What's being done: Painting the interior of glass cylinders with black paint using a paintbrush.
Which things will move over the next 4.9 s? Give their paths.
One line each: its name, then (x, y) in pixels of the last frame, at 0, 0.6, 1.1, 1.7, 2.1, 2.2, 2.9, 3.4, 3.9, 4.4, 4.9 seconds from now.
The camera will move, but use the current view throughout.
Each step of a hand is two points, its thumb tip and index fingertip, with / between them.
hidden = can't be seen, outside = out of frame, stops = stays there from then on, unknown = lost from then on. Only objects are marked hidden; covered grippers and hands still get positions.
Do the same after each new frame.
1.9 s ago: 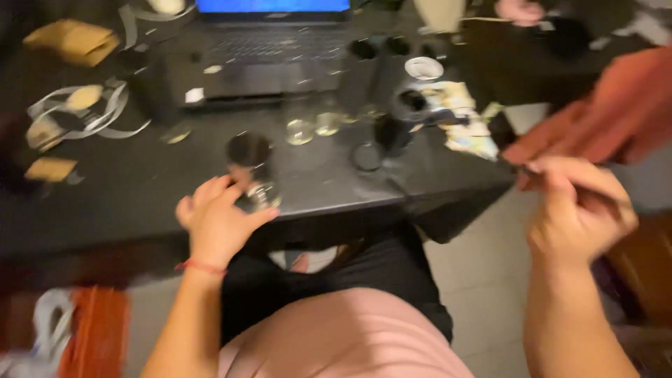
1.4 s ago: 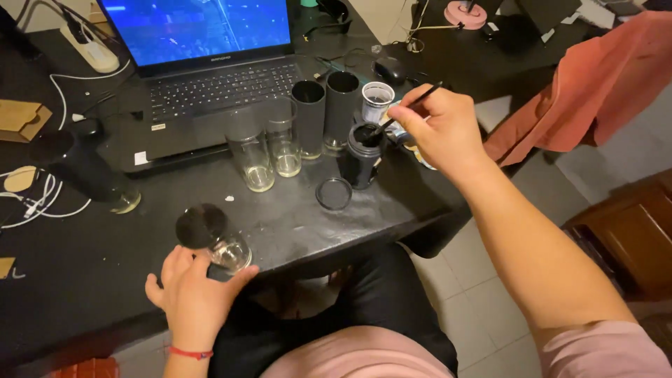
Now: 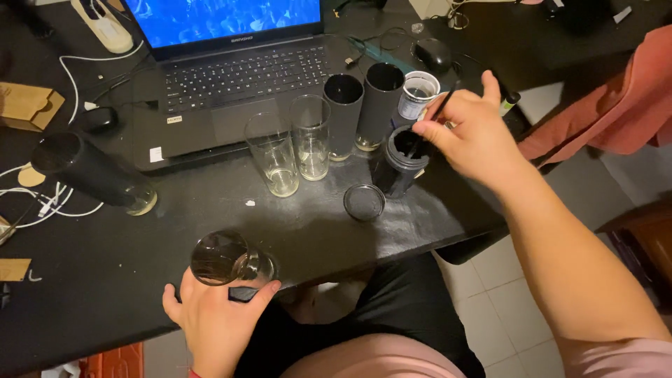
tall glass cylinder: (235, 262) (237, 262) (266, 278) (283, 347) (282, 360) (276, 376) outside (288, 360) (273, 371) (274, 364) outside
black-handled paintbrush: (432, 120) (540, 104) (606, 183) (542, 302) outside outside outside outside outside outside outside
left hand: (278, 287)/(256, 288) (281, 283)/(253, 275) (317, 325)/(288, 306) outside outside outside outside outside outside outside outside
right hand: (418, 126)/(431, 129) (574, 80)/(572, 97) outside/(651, 171) (663, 329)/(621, 292) outside outside outside outside outside outside outside

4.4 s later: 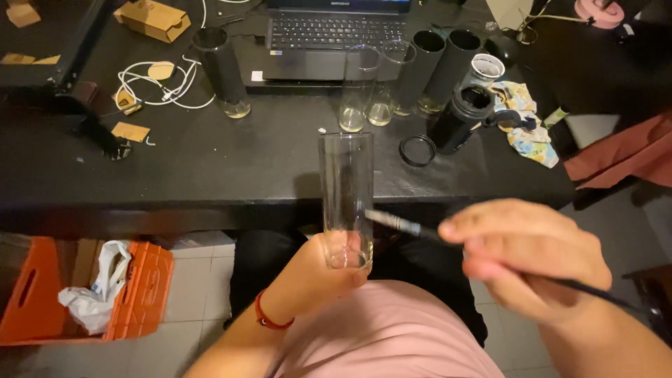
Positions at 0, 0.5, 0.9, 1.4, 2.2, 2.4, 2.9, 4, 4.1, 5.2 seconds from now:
tall glass cylinder: (348, 201) (359, 215) (362, 222) (362, 214) (355, 194) (359, 193) (359, 185) (364, 170) (367, 172) (361, 221)
black-handled paintbrush: (504, 258) (525, 239) (541, 222) (508, 249) (519, 261) (479, 278) (458, 291) (444, 285) (461, 257) (597, 203)
left hand: (357, 277)/(343, 267) (363, 295)/(348, 283) (360, 304)/(350, 283) (355, 291)/(344, 283) (357, 272)/(319, 259) (361, 268)/(334, 252) (360, 261)/(339, 234) (350, 241)/(323, 222) (350, 242)/(324, 222) (349, 302)/(312, 276)
right hand: (474, 264)/(473, 242) (513, 248)/(514, 223) (548, 243)/(549, 221) (520, 271)/(518, 251) (518, 280)/(517, 258) (473, 281)/(473, 269) (449, 294)/(450, 283) (441, 285)/(441, 277) (458, 264)/(461, 261) (568, 224)/(580, 204)

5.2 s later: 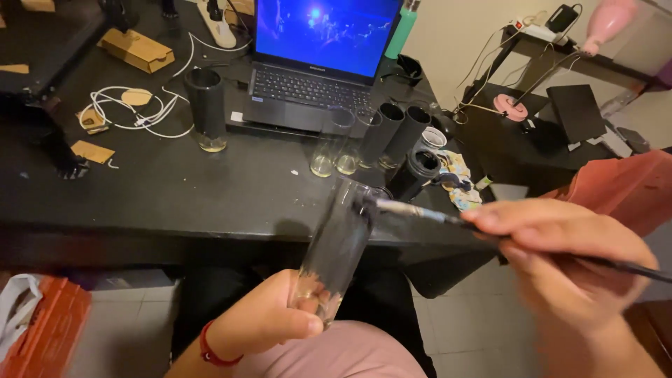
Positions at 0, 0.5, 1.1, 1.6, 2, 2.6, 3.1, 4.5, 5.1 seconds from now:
tall glass cylinder: (338, 252) (333, 263) (335, 268) (344, 260) (340, 247) (339, 238) (339, 236) (336, 241) (339, 230)
black-handled paintbrush: (520, 238) (527, 288) (532, 248) (511, 248) (504, 233) (502, 274) (450, 297) (494, 238) (437, 317)
left hand: (324, 328)/(287, 304) (311, 346)/(284, 328) (306, 352)/(278, 336) (319, 341)/(304, 323) (331, 321)/(307, 313) (331, 305)/(310, 294) (331, 306)/(307, 297) (330, 311)/(311, 301) (317, 293)/(289, 282)
right hand: (502, 254)/(510, 238) (545, 298)/(534, 286) (542, 264)/(516, 253) (530, 277)/(495, 261) (498, 246)/(482, 235) (511, 279)/(469, 261) (462, 308)/(449, 299) (458, 251)/(494, 256) (427, 315)/(439, 302)

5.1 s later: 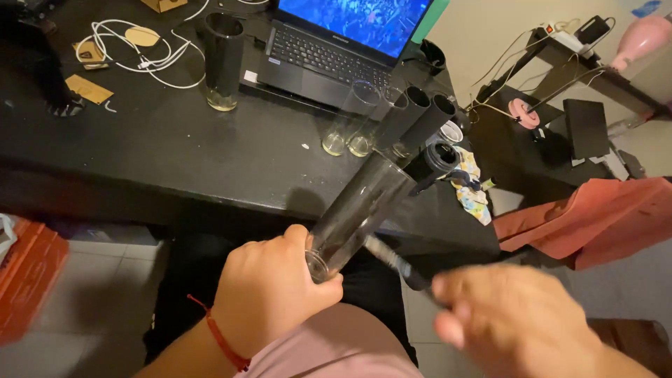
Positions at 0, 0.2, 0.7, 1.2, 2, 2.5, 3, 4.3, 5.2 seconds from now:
tall glass cylinder: (358, 215) (343, 211) (280, 161) (273, 167) (270, 168) (271, 174) (303, 184) (347, 193) (352, 194)
black-handled paintbrush: (467, 320) (538, 266) (540, 256) (542, 252) (466, 287) (448, 305) (503, 307) (454, 284) (428, 287)
left hand: (328, 277)/(299, 262) (314, 269)/(288, 250) (283, 201)/(246, 180) (288, 209)/(257, 190) (292, 207)/(268, 182) (284, 209)/(265, 189) (321, 249)/(314, 272) (346, 262)/(317, 263) (345, 258)/(321, 249)
right hand: (455, 317)/(473, 306) (563, 291)/(565, 274) unknown

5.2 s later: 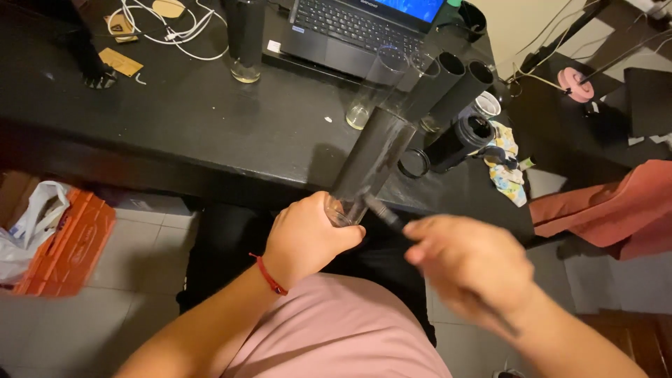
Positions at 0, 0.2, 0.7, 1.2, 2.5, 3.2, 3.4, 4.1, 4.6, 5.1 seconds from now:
tall glass cylinder: (370, 167) (369, 167) (374, 175) (387, 187) (392, 207) (393, 210) (394, 209) (385, 199) (388, 195) (384, 191)
black-handled paintbrush: (441, 262) (459, 227) (508, 195) (505, 234) (616, 248) (621, 261) (559, 295) (596, 259) (604, 237) (565, 279)
left hand: (361, 232)/(338, 222) (355, 232)/(335, 227) (360, 243)/(322, 228) (368, 260)/(333, 243) (377, 288)/(327, 258) (372, 289)/(328, 259) (368, 290)/(333, 259) (362, 274)/(335, 255) (363, 268)/(348, 257) (360, 261)/(336, 250)
right hand: (424, 261)/(441, 277) (438, 222)/(450, 222) (494, 191)/(503, 190) (500, 238)/(507, 233) (608, 255)/(624, 246) (621, 286)/(615, 255) (531, 285)/(515, 251) (543, 245)/(557, 232) (568, 222)/(575, 210) (531, 291)/(550, 285)

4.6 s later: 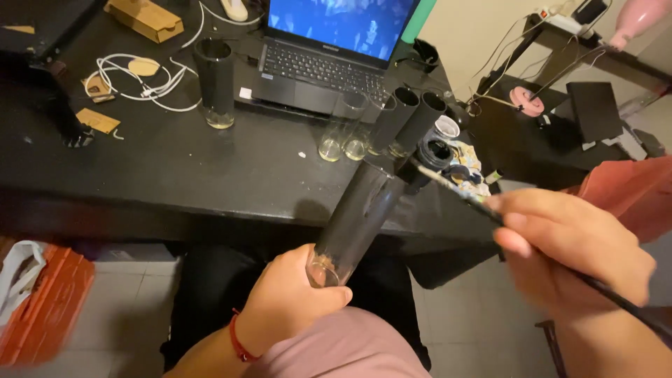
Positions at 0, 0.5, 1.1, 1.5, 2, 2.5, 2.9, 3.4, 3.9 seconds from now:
tall glass cylinder: (356, 224) (353, 220) (356, 223) (357, 218) (354, 217) (363, 221) (364, 227) (363, 233) (367, 237)
black-handled paintbrush: (536, 245) (506, 286) (466, 268) (409, 320) (422, 294) (400, 325) (485, 287) (500, 305) (502, 320)
left hand: (339, 296)/(324, 287) (336, 290)/(312, 281) (338, 287)/(313, 280) (338, 280)/(316, 272) (335, 275)/(310, 268) (350, 293)/(328, 286) (350, 301)/(318, 288) (347, 311)/(311, 303) (336, 315)/(321, 323)
right hand: (505, 234)/(511, 223) (479, 300)/(496, 292) (447, 270)/(458, 253) (394, 347)/(399, 323) (405, 296)/(409, 285) (397, 354)/(406, 325) (495, 276)/(485, 302) (481, 310)/(474, 275) (497, 330)/(494, 325)

